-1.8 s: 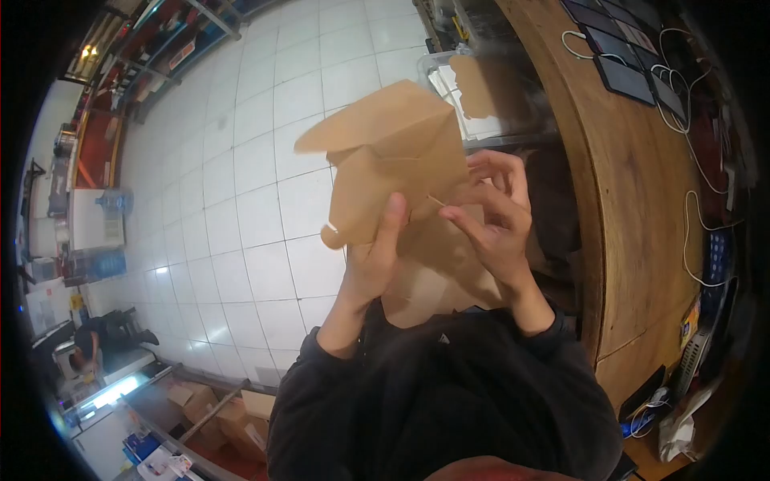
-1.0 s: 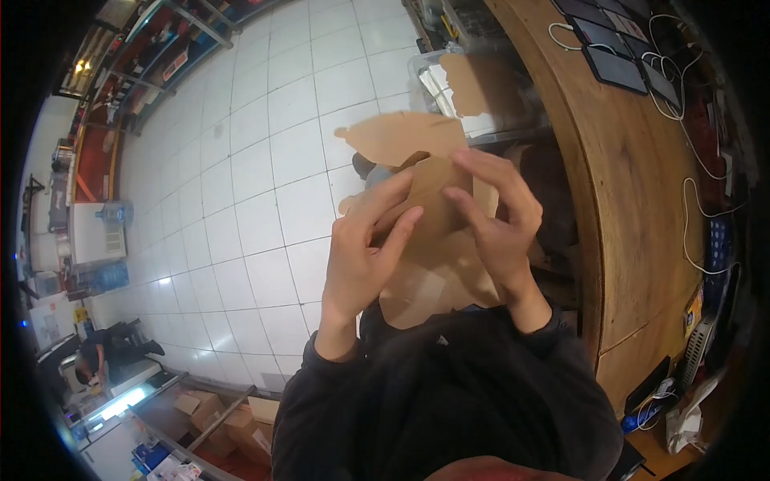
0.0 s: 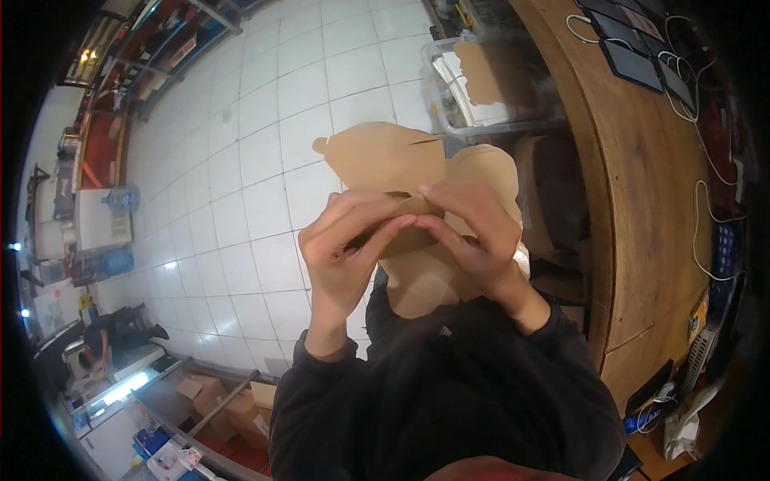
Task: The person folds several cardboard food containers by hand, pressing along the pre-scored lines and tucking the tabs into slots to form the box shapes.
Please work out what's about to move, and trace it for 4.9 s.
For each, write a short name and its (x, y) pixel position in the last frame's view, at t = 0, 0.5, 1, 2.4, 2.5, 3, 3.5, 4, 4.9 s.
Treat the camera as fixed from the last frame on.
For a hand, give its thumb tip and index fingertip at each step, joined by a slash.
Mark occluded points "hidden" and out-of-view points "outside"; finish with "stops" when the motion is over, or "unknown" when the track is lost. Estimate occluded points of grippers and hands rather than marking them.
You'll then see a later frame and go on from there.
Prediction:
brown cardboard food container: (395, 183) (403, 189) (422, 199) (428, 172) (425, 163) (394, 152) (393, 165) (394, 193) (660, 172)
left hand: (401, 218)/(397, 203) (412, 225)/(413, 205) (407, 218)/(398, 208) (429, 175)/(436, 152) (425, 170)/(432, 150) (414, 200)/(414, 181) (410, 206)/(412, 190) (396, 206)/(407, 190) (489, 285)/(512, 247)
right hand: (422, 216)/(432, 192) (436, 229)/(436, 212) (444, 223)/(446, 202) (455, 223)/(472, 208) (453, 211)/(473, 204) (443, 202)/(455, 186) (434, 189)/(454, 167) (422, 254)/(414, 183) (629, 187)/(679, 212)

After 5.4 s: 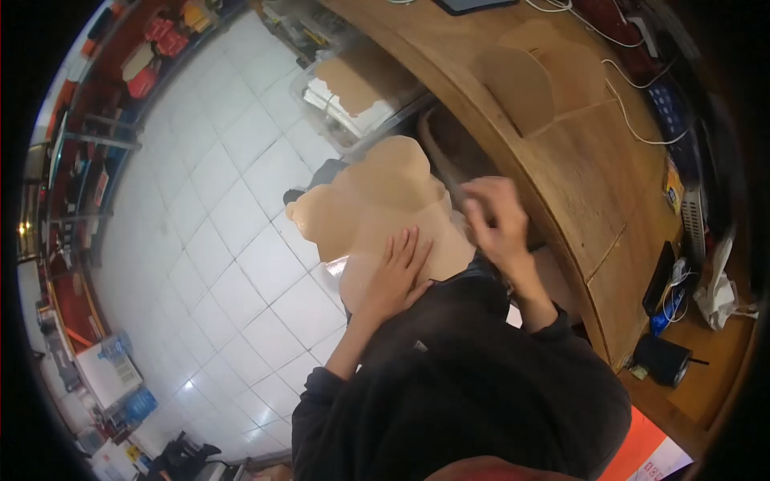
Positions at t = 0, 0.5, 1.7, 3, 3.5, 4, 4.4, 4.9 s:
brown cardboard food container: (383, 222) (366, 224) (177, 239) (184, 363) (203, 341) (195, 170) (253, 126) (268, 124)
stack of flat cardboard blanks: (387, 234) (387, 234) (387, 234) (381, 247) (374, 282) (379, 291) stops
left hand: (431, 282)/(431, 239) (368, 267)/(374, 245) (296, 352)/(266, 311) (216, 426)/(201, 410) (226, 407)/(214, 392) (210, 275)/(196, 246) (243, 236)/(231, 213) (255, 237)/(241, 215)
right hand: (471, 202)/(470, 189) (439, 222)/(438, 190) (278, 331)/(222, 304) (403, 211)/(430, 194) (394, 229)/(412, 204) outside/(440, 418) outside outside

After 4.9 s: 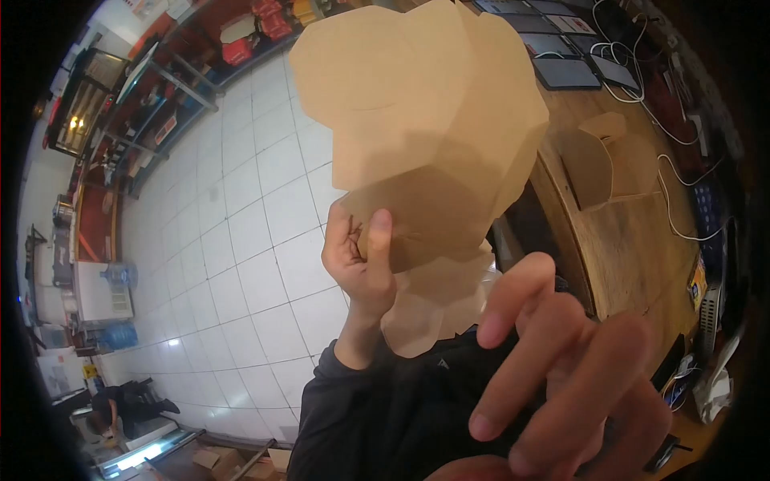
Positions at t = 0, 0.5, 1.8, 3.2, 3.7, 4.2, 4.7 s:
brown cardboard food container: (421, 130) (420, 134) (350, 192) (379, 233) (378, 257) (373, 269) (378, 275)
left hand: (376, 211)/(369, 189) (374, 211)/(370, 189) (360, 230)/(348, 202) (372, 264)/(379, 239) (370, 267)/(376, 244) (373, 284)/(371, 247) (375, 283)/(374, 251)
right hand: (482, 444)/(540, 480) (531, 467)/(564, 479) (414, 239)/(429, 236) (400, 244)/(391, 206) (407, 227)/(395, 199) (411, 272)/(384, 259) (419, 268)/(391, 247)

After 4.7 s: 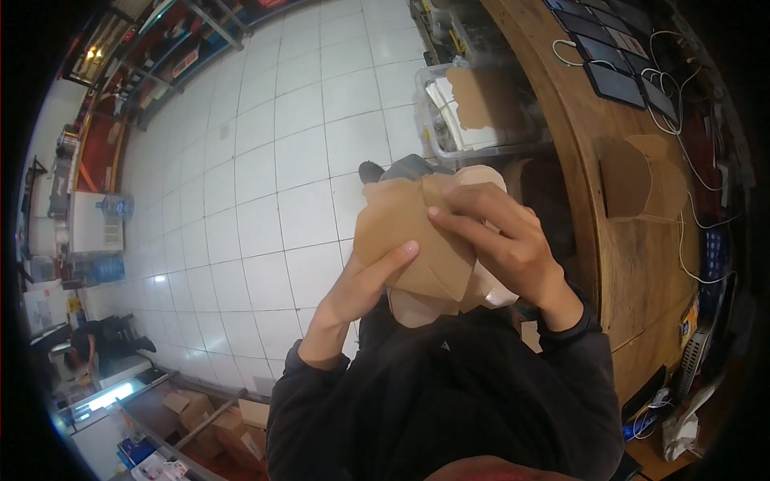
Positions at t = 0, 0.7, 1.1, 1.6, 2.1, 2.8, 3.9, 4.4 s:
brown cardboard food container: (415, 234) (418, 239) (431, 242) (418, 207) (431, 159) (416, 207) (419, 249) (414, 251)
left hand: (410, 242)/(410, 208) (402, 251)/(413, 219) (417, 256)/(432, 220) (404, 228)/(419, 223) (342, 210)/(403, 171) (416, 220)/(411, 206) (410, 217)/(406, 210) (385, 178)/(384, 166)
right hand: (461, 235)/(442, 206) (447, 229)/(423, 198) (437, 230)/(421, 208) (431, 268)/(416, 259) (430, 219)/(460, 117) (425, 219)/(434, 186) (433, 220)/(434, 204) (438, 210)/(439, 201)

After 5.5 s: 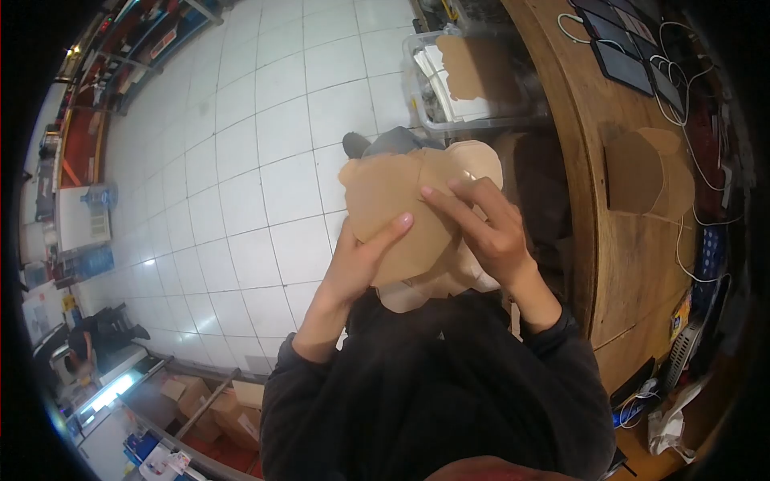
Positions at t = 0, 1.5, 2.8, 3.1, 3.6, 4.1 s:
brown cardboard food container: (403, 216) (398, 224) (374, 186) (376, 195) (398, 214) (418, 218)
left hand: (409, 214)/(411, 196) (405, 233)/(411, 208) (398, 233)/(399, 214) (388, 235)/(398, 221) (389, 236)/(403, 214) (416, 239)/(408, 207)
right hand: (457, 215)/(432, 187) (439, 199)/(429, 183) (420, 242)/(441, 229) (421, 240)/(444, 216) (416, 267)/(412, 249) (431, 284)/(445, 209)

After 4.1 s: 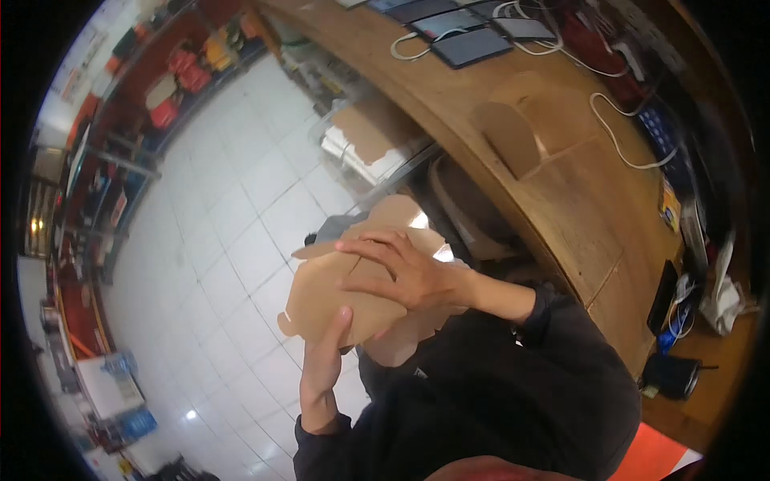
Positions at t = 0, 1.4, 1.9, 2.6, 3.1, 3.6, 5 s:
brown cardboard food container: (529, 120) (529, 120) (544, 159) (551, 166) (533, 143) stops
brown cardboard food container: (346, 289) (568, 100) (564, 126) (557, 133) (549, 146) stops
brown cardboard food container: hidden hidden hidden hidden hidden (375, 281) (323, 277)
left hand: (342, 306)/(337, 285) (579, 126)/(532, 37) (553, 150)/(556, 73) (543, 131)/(536, 95) (497, 187)/(462, 126) (438, 325)/(430, 286) (273, 321)/(305, 287)
right hand: (374, 332)/(337, 278) (556, 139)/(614, 99) (591, 130)/(597, 119) (576, 124)/(579, 106) (648, 148)/(653, 123) (455, 276)/(454, 257) (340, 327)/(319, 315)

